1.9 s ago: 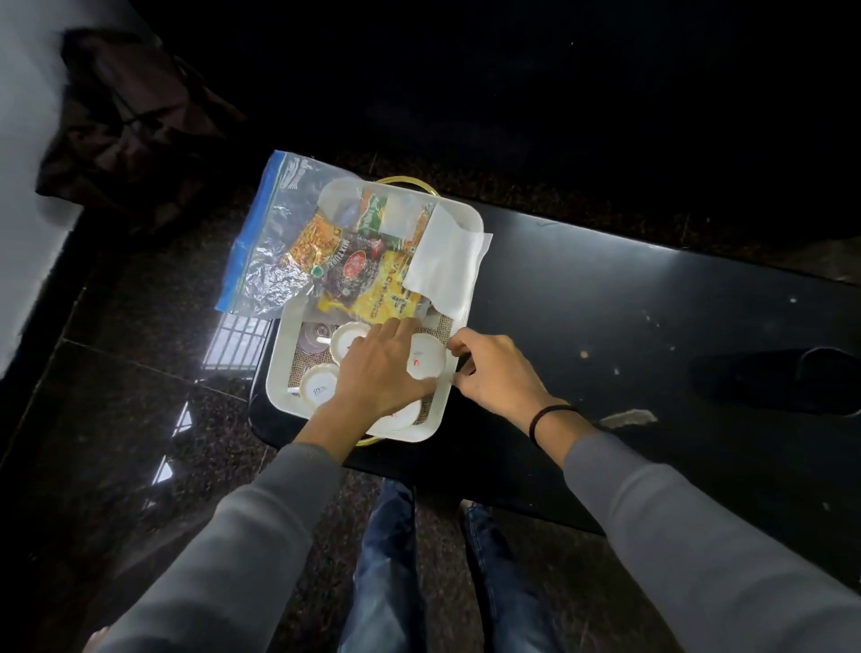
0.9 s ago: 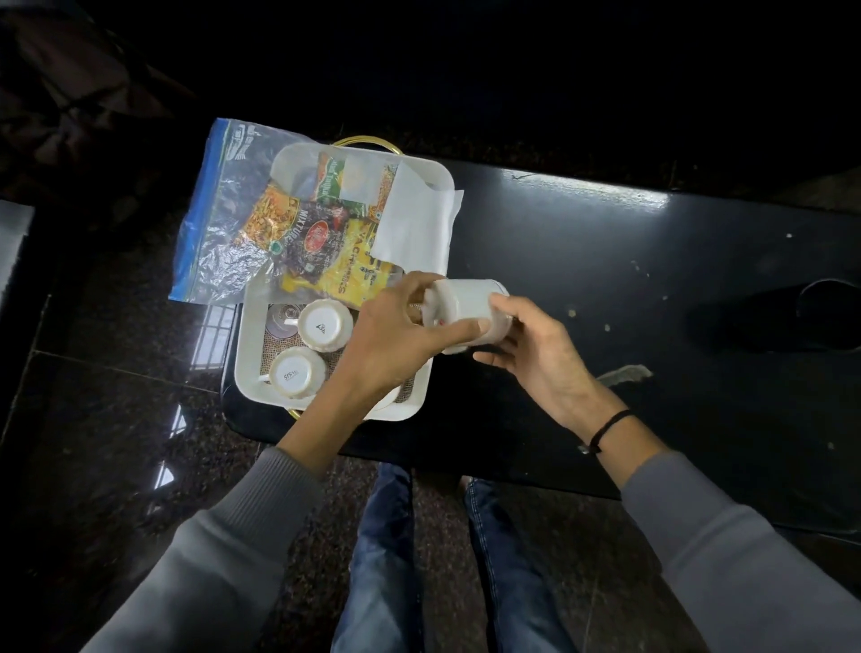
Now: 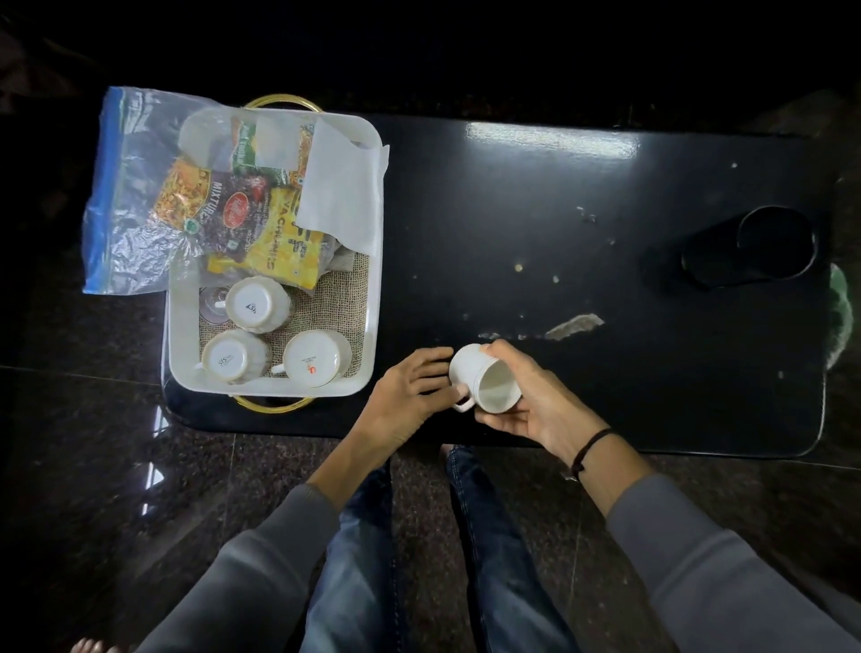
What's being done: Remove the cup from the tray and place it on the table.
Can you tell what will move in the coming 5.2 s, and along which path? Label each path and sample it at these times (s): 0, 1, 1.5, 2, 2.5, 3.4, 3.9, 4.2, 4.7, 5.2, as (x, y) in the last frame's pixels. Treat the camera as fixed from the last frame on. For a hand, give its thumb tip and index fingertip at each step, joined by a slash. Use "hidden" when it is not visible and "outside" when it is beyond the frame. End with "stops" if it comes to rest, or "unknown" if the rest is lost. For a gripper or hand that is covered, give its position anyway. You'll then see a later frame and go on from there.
plain white mug: (316, 357) (316, 357) (312, 354) (308, 352) (439, 289) (594, 387) (595, 384) (584, 383) (567, 381) (567, 381)
patterned white teacup: (257, 304) (257, 304) (257, 304) (257, 304) (257, 304) (257, 304) (257, 304) (257, 304) (268, 301) (284, 304)
left hand: (465, 390)/(454, 354) (442, 356)/(451, 353) (351, 344)/(346, 317) (326, 378)/(315, 317) (445, 309)/(424, 267) (530, 376)/(538, 345) (526, 366)/(532, 333) (475, 330)/(467, 278) (268, 316)/(255, 278) (279, 325)/(267, 269)
right hand: (481, 348)/(486, 372) (490, 328)/(514, 373) (373, 323)/(401, 323) (356, 336)/(347, 325) (465, 276)/(452, 285) (574, 420)/(597, 365) (550, 412)/(584, 348) (499, 357)/(519, 308) (288, 324)/(289, 277) (280, 295)/(278, 267)

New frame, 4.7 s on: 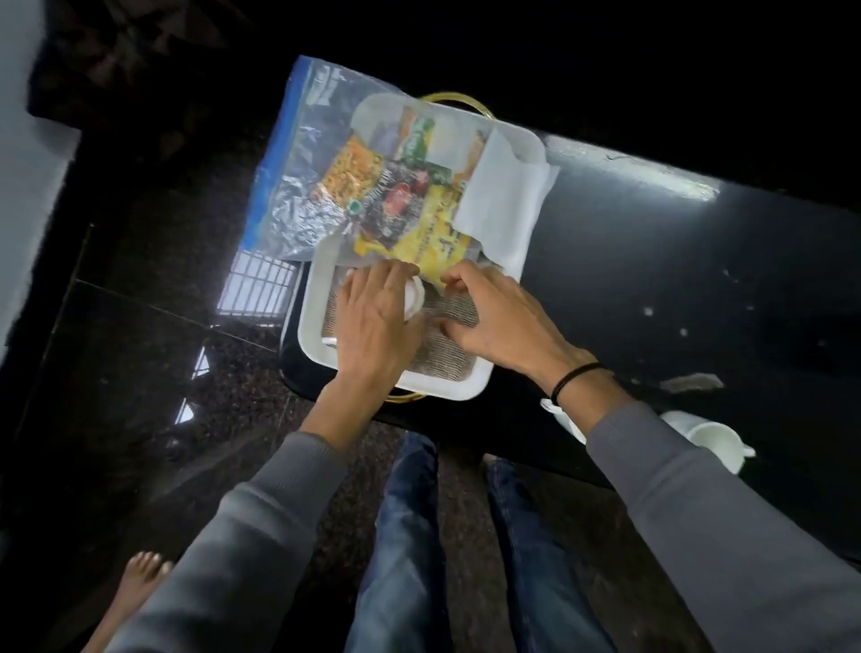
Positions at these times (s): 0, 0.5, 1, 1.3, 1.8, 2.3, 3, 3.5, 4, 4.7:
patterned white teacup: (409, 295) (422, 300) (515, 290) (591, 303) (642, 341) (620, 335) (610, 339) (605, 345) stops
patterned white teacup: (361, 339) (361, 339) (361, 339) (361, 339) (361, 339) (361, 339) (361, 339) (361, 339) (381, 337) (428, 292)
left hand: (416, 312)/(410, 273) (420, 321)/(420, 265) (530, 267)/(500, 253) (586, 261)/(575, 292) (622, 356)/(625, 330) (584, 337)/(592, 333) (567, 336)/(576, 336) (562, 342)/(559, 313) (408, 338)/(389, 292) (446, 290)/(426, 286)
right hand: (437, 325)/(443, 279) (434, 294)/(434, 266) (547, 260)/(523, 242) (607, 281)/(596, 263) (653, 302)/(625, 320) (644, 293)/(614, 312) (638, 322)/(621, 311) (619, 305)/(623, 315) (409, 308)/(408, 313) (451, 275)/(440, 273)

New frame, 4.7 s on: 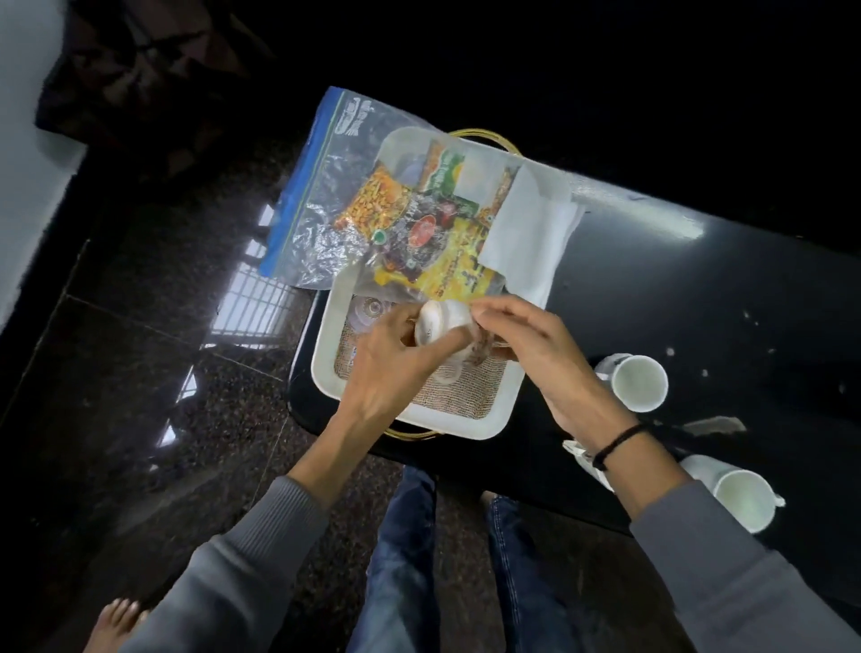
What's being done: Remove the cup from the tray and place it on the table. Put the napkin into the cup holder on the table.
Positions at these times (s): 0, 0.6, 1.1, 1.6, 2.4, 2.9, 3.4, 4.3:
patterned white teacup: (451, 327) (665, 345) (766, 411) (720, 414) (734, 412) (737, 414) stops
left hand: (475, 327)/(450, 321) (713, 352)/(656, 342) (774, 455)/(788, 386) (724, 438)/(734, 395) (739, 427)/(747, 371) (646, 345)/(667, 298) (519, 252)/(487, 201) (512, 234)/(494, 236)
right hand: (477, 311)/(464, 307) (720, 363)/(699, 330) (801, 455)/(824, 385) (738, 451)/(751, 390) (736, 428)/(761, 361) (664, 337)/(674, 285) (517, 271)/(532, 224) (550, 258)/(570, 225)

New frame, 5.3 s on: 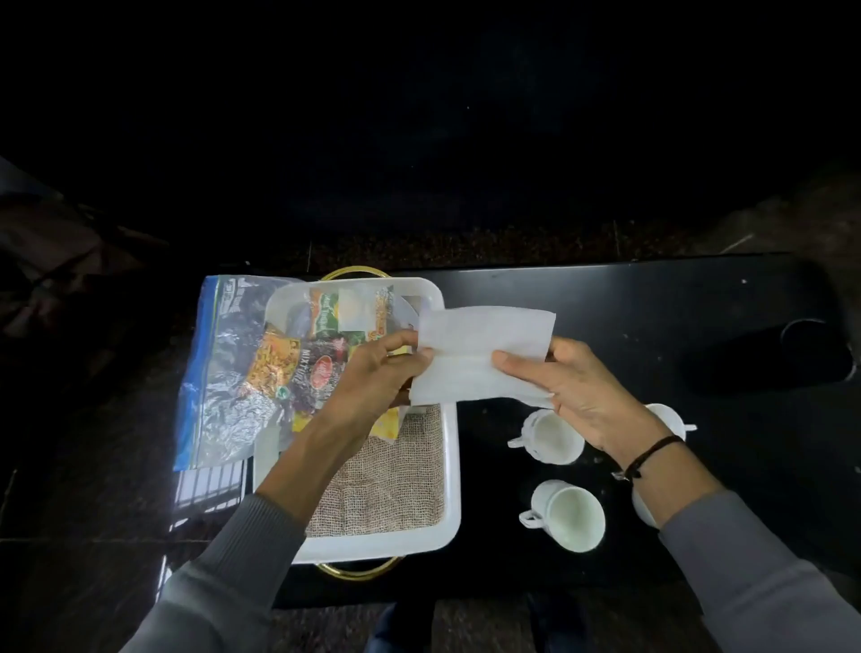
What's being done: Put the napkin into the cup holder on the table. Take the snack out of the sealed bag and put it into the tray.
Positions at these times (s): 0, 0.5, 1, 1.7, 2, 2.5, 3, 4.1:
white paper napkin: (484, 354) (708, 350) outside (805, 346) (831, 336) (824, 347) stops
clear zip bag with blue seal: (272, 370) (272, 370) (272, 370) (272, 370) (272, 370) (272, 370) (272, 370) (309, 392)
brown snack mix packet: (299, 368) (299, 368) (299, 368) (299, 368) (299, 368) (299, 368) (299, 368) (280, 336)
yellow soya chunks packet: (383, 421) (383, 421) (383, 421) (383, 421) (383, 421) (383, 421) (383, 421) (343, 450)
left hand: (430, 356)/(437, 349) (612, 334)/(629, 338) (765, 342)/(784, 348) (770, 352)/(788, 359) (761, 349)/(780, 355) (538, 366)/(553, 360) (270, 385)/(258, 353) (274, 419)/(264, 424)
right hand: (498, 360)/(493, 344) (759, 357)/(756, 343) outside outside (860, 339)/outside (569, 370)/(573, 350) (344, 379)/(351, 370) (222, 393)/(261, 387)

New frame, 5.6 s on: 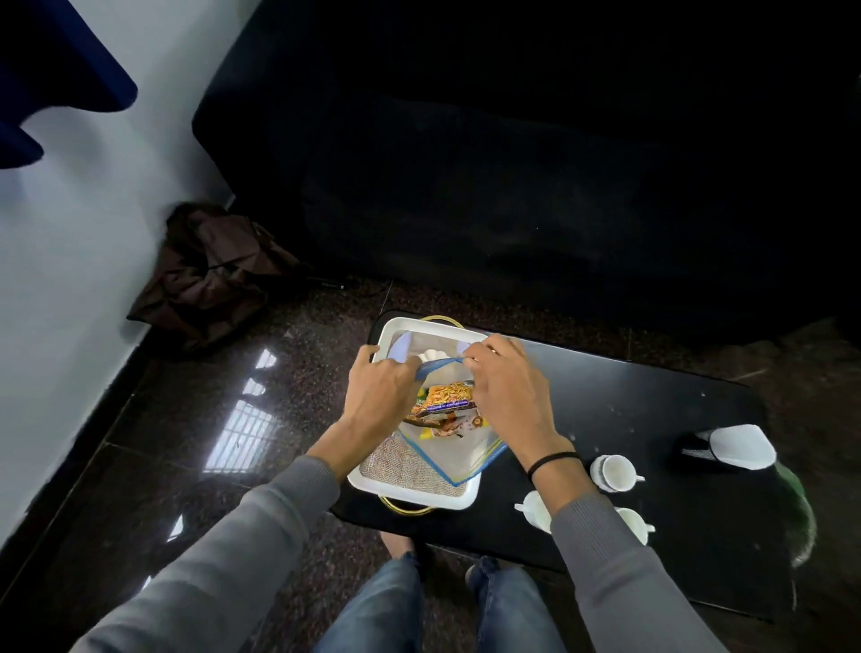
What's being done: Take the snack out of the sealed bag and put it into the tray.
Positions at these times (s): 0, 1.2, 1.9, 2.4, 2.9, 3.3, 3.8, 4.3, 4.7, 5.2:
clear zip bag with blue seal: (448, 420) (440, 411) (457, 421) (429, 443) (403, 451) (409, 492) (420, 470) (429, 438) (449, 451) (451, 433)
brown snack mix packet: (445, 400) (415, 400) (436, 397) (449, 396) (485, 382) (472, 356) (442, 352) stops
yellow soya chunks packet: (444, 427) (389, 382) (404, 387) (393, 420) (368, 428) (378, 441) (386, 424) (395, 406) (418, 405) (446, 397)
green and white snack packet: hidden (390, 454) (418, 464) (392, 486) (360, 494) (354, 511) (371, 493) (388, 474) (404, 480) (407, 467)
left hand: (418, 367)/(406, 371) (381, 367)/(408, 391) (388, 373)/(422, 388) (367, 413)/(375, 433) (347, 421)/(352, 438) (358, 423)/(360, 440) (362, 408)/(357, 429) (370, 397)/(374, 414) (387, 391)/(391, 414) (394, 381)/(400, 408)
right hand: (477, 363)/(466, 353) (504, 349)/(466, 357) unknown

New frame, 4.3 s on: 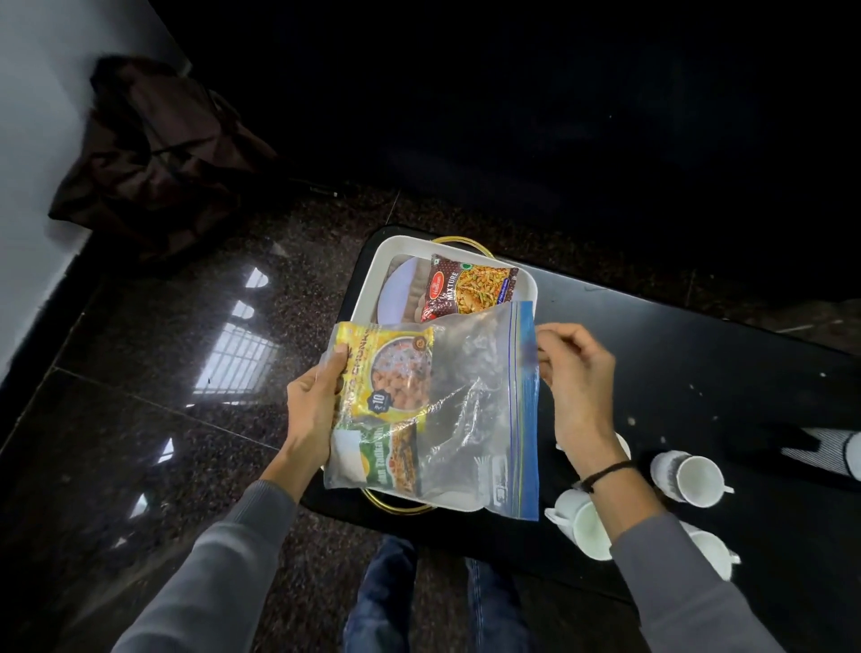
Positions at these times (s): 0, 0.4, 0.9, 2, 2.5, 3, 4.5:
clear zip bag with blue seal: (433, 408) (461, 428) (465, 405) (388, 388) (401, 379) (416, 369) (462, 372)
yellow soya chunks packet: (385, 372) (421, 378) (463, 360) (491, 371) (461, 362) (448, 355) (448, 355)
green and white snack packet: (374, 456) (396, 466) (401, 449) (344, 476) (354, 455) (365, 444) (430, 394)
left hand: (350, 354)/(354, 381) (374, 348)/(380, 382) (385, 335)/(392, 373) (338, 388)/(344, 404) (348, 374)/(358, 367) (346, 363)/(357, 363) (378, 342)/(391, 344)
right hand: (534, 337)/(527, 335) (430, 375)/(441, 394) (526, 395)/(514, 393) (500, 363)/(497, 362) (488, 360)/(508, 345) (504, 324)/(499, 310) (473, 383)/(470, 390)

